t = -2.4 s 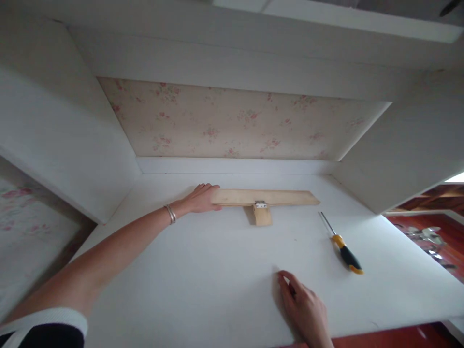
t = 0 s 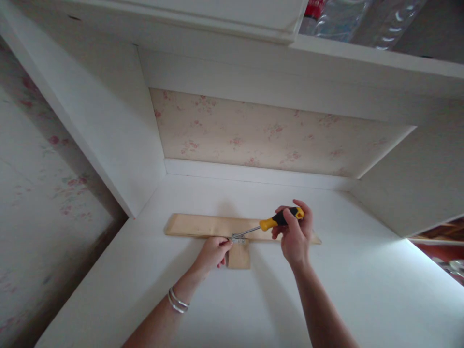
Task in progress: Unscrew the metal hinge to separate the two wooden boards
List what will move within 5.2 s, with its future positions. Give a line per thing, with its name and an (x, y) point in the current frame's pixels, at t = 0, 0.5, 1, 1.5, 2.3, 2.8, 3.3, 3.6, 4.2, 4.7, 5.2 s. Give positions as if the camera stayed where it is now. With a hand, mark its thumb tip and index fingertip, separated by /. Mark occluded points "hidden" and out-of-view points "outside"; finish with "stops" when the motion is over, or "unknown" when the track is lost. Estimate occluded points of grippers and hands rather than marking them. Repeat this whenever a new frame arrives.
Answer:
yellow and black screwdriver: (268, 224) (251, 215) (247, 216) (244, 217) (243, 215) (241, 213) (243, 213) (241, 213) (238, 209) stops
right hand: (288, 211)/(296, 202) (259, 197)/(264, 190) (253, 203)/(258, 187) (245, 204)/(250, 191) (243, 203)/(250, 185) (245, 204)/(248, 184) (241, 204)/(247, 188) (240, 207)/(246, 187) (234, 194)/(241, 190) (235, 203)/(241, 199) (233, 212)/(236, 196)

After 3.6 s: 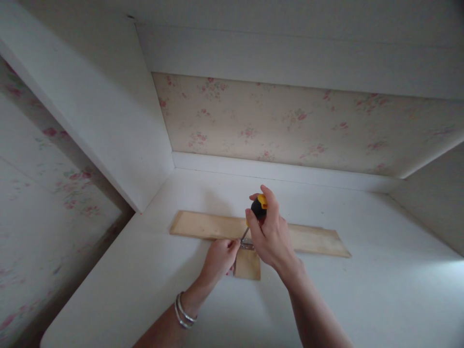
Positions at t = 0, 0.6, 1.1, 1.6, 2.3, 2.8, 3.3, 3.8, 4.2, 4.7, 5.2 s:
left hand: (240, 240)/(238, 258) (240, 242)/(240, 255) (240, 243)/(241, 253) (239, 244)/(241, 255) (239, 244)/(241, 255) (240, 244)/(241, 255) (240, 245)/(241, 255) (242, 250)/(241, 258) stops
right hand: (251, 213)/(259, 189) (243, 196)/(253, 192) (244, 209)/(253, 203) (241, 220)/(246, 199) (245, 226)/(246, 204) (239, 215)/(257, 207) (251, 215)/(250, 205) (244, 207)/(246, 201) (238, 208)/(254, 205) (242, 211)/(254, 205) (272, 209)/(258, 215)

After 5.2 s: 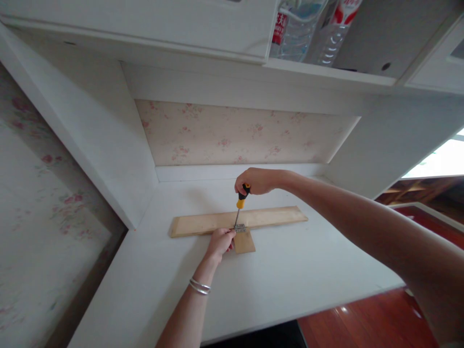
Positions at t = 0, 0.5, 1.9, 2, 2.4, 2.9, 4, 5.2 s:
yellow and black screwdriver: (240, 203) (241, 203) (254, 218) (252, 219) (247, 223) (245, 213) (241, 211) (240, 210)
right hand: (253, 190)/(245, 196) (252, 198)/(246, 194) (264, 207)/(267, 200) (263, 209)/(265, 201) (254, 214)/(253, 206) (247, 201)/(247, 192) (242, 203)/(238, 193) (240, 202)/(236, 195)

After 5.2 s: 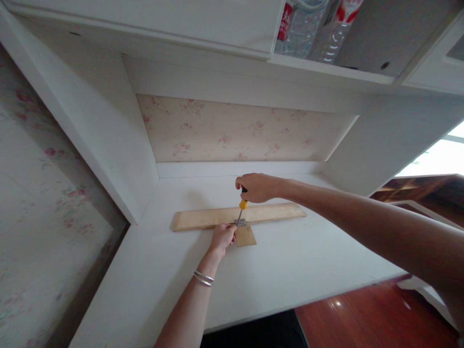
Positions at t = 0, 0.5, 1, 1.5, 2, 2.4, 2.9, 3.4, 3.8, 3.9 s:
right hand: (243, 195)/(239, 189) (244, 201)/(237, 191) (243, 195)/(242, 188) (245, 193)/(240, 187) (242, 190)/(238, 186) (239, 190)/(234, 185) (234, 188)/(234, 185) (235, 192)/(234, 188) stops

